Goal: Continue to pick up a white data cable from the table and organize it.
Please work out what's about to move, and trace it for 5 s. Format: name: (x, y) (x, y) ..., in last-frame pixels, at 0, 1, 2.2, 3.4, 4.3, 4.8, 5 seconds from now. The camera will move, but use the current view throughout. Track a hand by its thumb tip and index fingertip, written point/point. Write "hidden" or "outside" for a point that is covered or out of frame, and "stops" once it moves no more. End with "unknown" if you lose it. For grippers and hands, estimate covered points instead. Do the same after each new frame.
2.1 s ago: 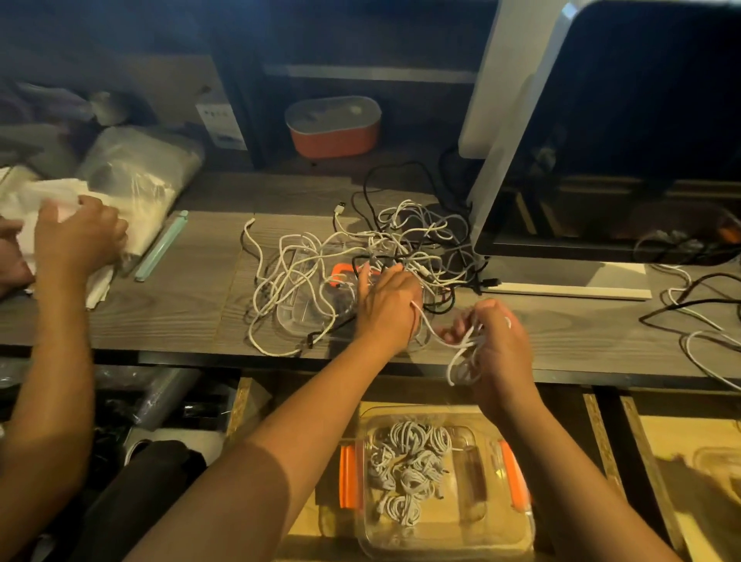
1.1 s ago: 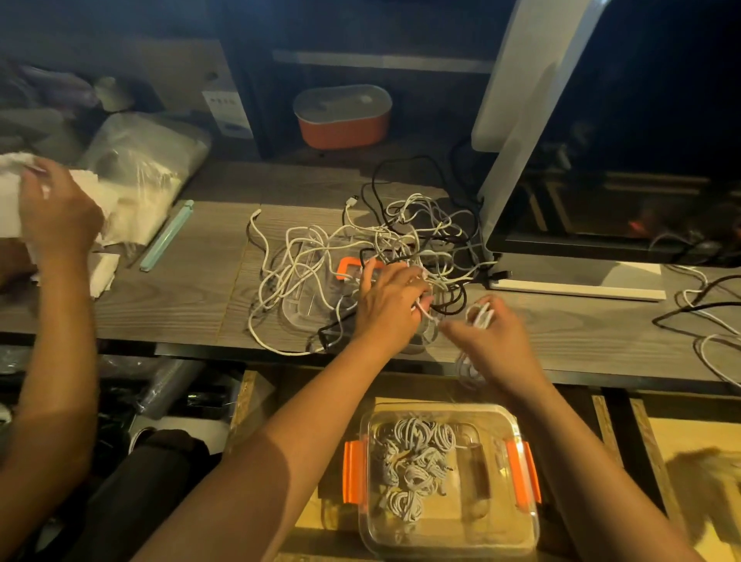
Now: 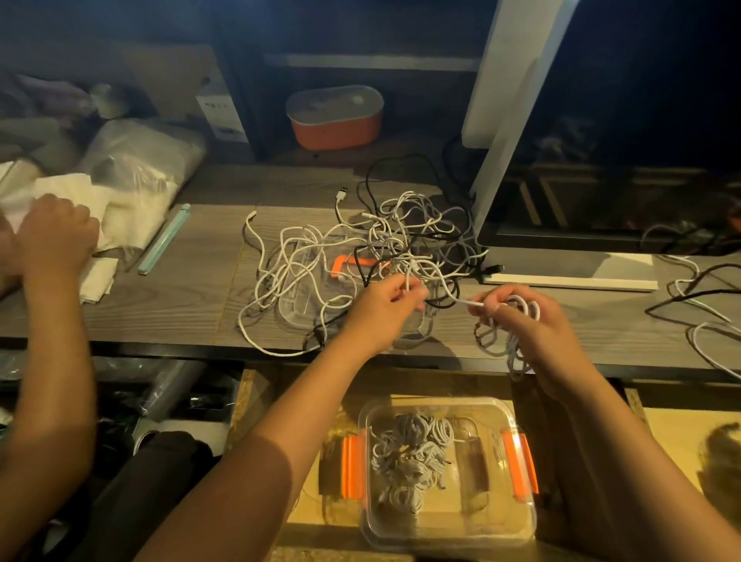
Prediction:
white data cable: (500, 324) (462, 353) (422, 361) (456, 334) (454, 346) (438, 334) (438, 338)
left hand: (420, 287)/(427, 291) (466, 309)/(438, 329) (406, 253)/(414, 264) (432, 341)/(457, 316) (445, 326)/(439, 332) (438, 333)/(461, 307) (440, 300)/(463, 294)
right hand: (479, 297)/(476, 309) (447, 347)/(443, 349) (413, 401)/(405, 393) (469, 325)/(472, 334) (465, 340)/(461, 347) (468, 335)/(458, 349) (417, 373)/(409, 395)

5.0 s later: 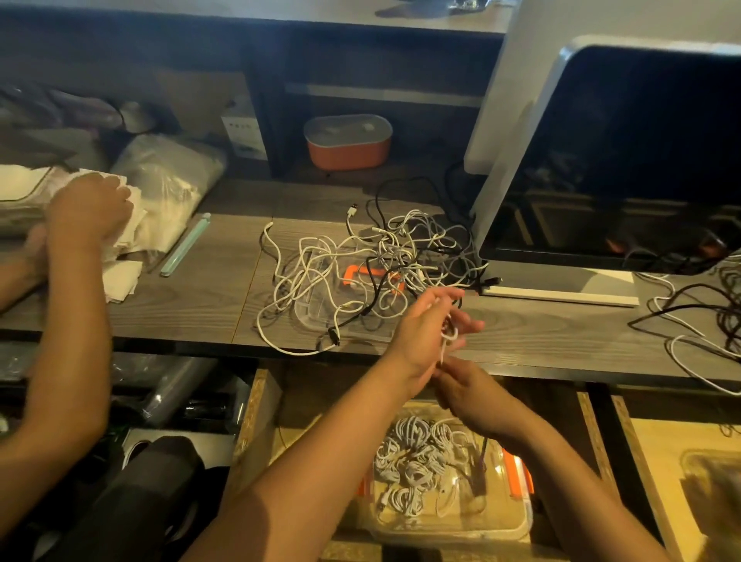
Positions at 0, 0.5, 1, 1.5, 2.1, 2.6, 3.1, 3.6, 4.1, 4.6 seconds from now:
white data cable: (447, 336) (446, 341) (440, 333) (423, 352) (447, 351) (423, 323) (435, 332) (417, 332) (419, 340) (445, 352)
left hand: (449, 302)/(470, 297) (443, 320)/(430, 310) (453, 319)/(467, 295) (439, 295)/(439, 304) (432, 363)/(450, 346) (440, 276)/(455, 278) (446, 314)/(432, 320) (427, 325)/(446, 311) (425, 281)/(424, 271) (428, 366)/(421, 330)
right hand: (427, 368)/(420, 388) (480, 343)/(475, 352) (466, 344)/(457, 368) (426, 369)/(429, 383) (489, 331)/(481, 331) (401, 364)/(398, 379) (449, 335)/(455, 344) (464, 323)/(463, 348) (429, 361)/(430, 378) (493, 334)/(489, 334)

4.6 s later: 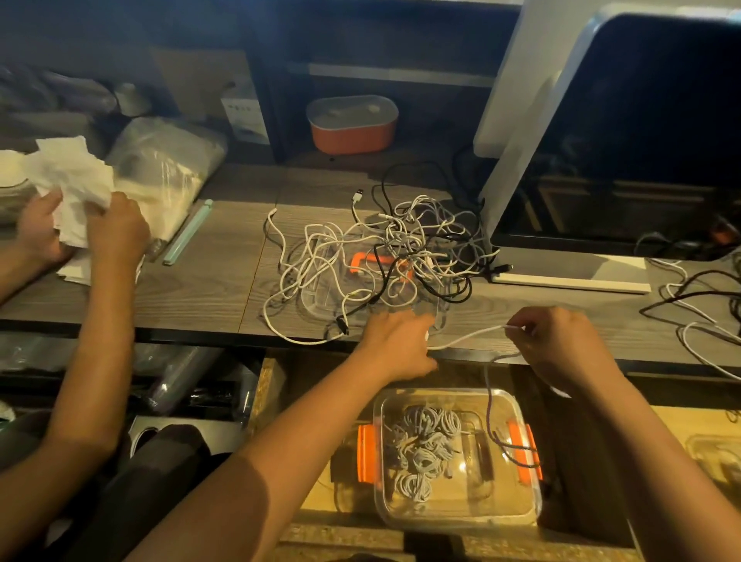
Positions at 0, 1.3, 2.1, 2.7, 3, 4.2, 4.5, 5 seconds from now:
white data cable: (457, 341) (454, 342) (459, 352) (459, 309) (426, 296) (438, 326) (413, 320) (449, 355)
left hand: (440, 355)/(432, 319) (460, 283)/(467, 352) (455, 295)/(466, 340) (424, 261)/(448, 312) (390, 257)/(421, 298) (399, 290)/(429, 322) (382, 280)/(399, 322) (430, 306)/(436, 359)
right hand: (507, 322)/(502, 322) (445, 346)/(446, 334) (504, 315)/(488, 318) (436, 348)/(432, 365) (415, 370)/(410, 372) (414, 373)/(404, 370) (402, 375)/(401, 385) (443, 309)/(439, 322)

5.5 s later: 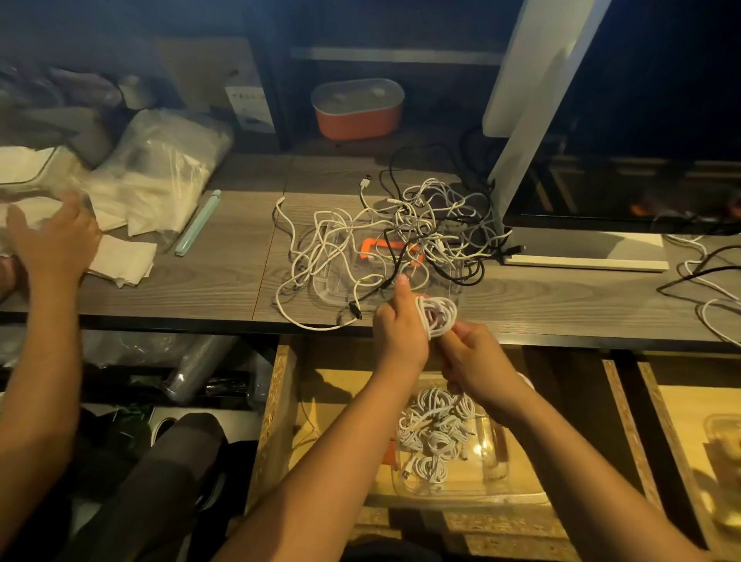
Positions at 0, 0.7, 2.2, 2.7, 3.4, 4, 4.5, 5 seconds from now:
white data cable: (437, 315) (457, 329) (469, 314) (470, 323) (412, 285) (460, 314) (443, 295) (465, 304)
left hand: (395, 273)/(422, 301) (428, 280)/(454, 324) (448, 277)/(460, 319) (450, 266)/(479, 311) (380, 249)/(408, 288) (427, 266)/(470, 291) (457, 292)/(476, 292) (428, 259)/(458, 287)
right hand: (428, 323)/(424, 352) (448, 314)/(431, 318) (463, 292)/(450, 298) (456, 280)/(454, 296) (407, 333)/(401, 336) (455, 279)/(442, 274) (460, 283)/(472, 266) (477, 271)/(497, 259)

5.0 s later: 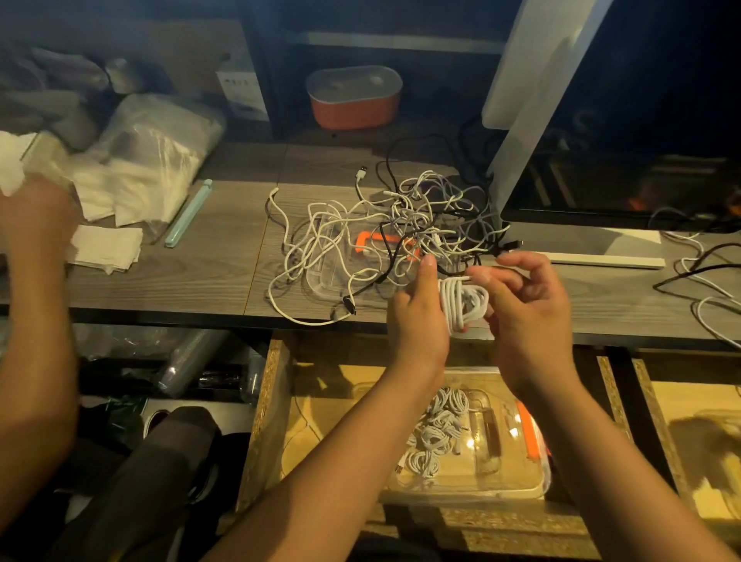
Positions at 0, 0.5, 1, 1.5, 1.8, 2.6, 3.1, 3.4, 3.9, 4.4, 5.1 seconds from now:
white data cable: (462, 301) (415, 290) (409, 285) (413, 289) (419, 293) (420, 297) (438, 306) (440, 310) (441, 324) (446, 337) (435, 327)
left hand: (425, 254)/(455, 283) (367, 257)/(402, 282) (360, 258)/(395, 270) (372, 256)/(408, 274) (394, 257)/(414, 286) (380, 265)/(411, 281) (402, 261)/(432, 289) (402, 264)/(428, 291) (405, 281)/(425, 309) (411, 289)/(443, 332) (412, 280)/(443, 315)
right hand: (475, 268)/(496, 255) (441, 286)/(441, 259) (433, 303)/(424, 289) (413, 305)/(426, 287) (413, 307)/(419, 292) (412, 319)/(431, 289) (429, 321)/(422, 308) (435, 326)/(417, 309) (462, 317)/(444, 314) (440, 280)/(439, 284) (427, 294)/(426, 301)

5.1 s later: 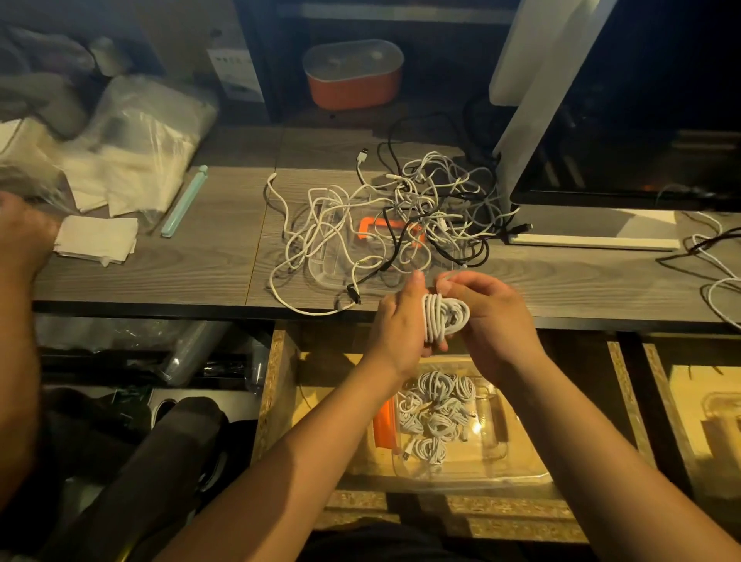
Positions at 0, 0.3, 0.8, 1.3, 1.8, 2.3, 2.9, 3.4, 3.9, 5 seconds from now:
white data cable: (443, 316) (447, 320) (454, 380) (464, 391) stops
white data cable: hidden hidden hidden hidden (415, 257) (451, 264) (492, 287) (500, 254) (459, 301) (471, 266)
left hand: (419, 268)/(452, 304) (427, 276)/(446, 314) (444, 352)/(446, 364) (455, 371)/(452, 371) (404, 283)/(406, 249) (424, 282)/(450, 240) (445, 258)/(442, 242) (436, 252)/(441, 223) (440, 247)/(442, 221) (461, 251)/(452, 264)
right hand: (435, 282)/(434, 289) (444, 285)/(435, 296) (475, 361)/(456, 370) (495, 380)/(474, 382) (435, 266)/(440, 251) (449, 260)/(450, 272) (508, 240)/(517, 249) (481, 246)/(468, 236) (455, 316)/(464, 322) (481, 278)/(479, 251)

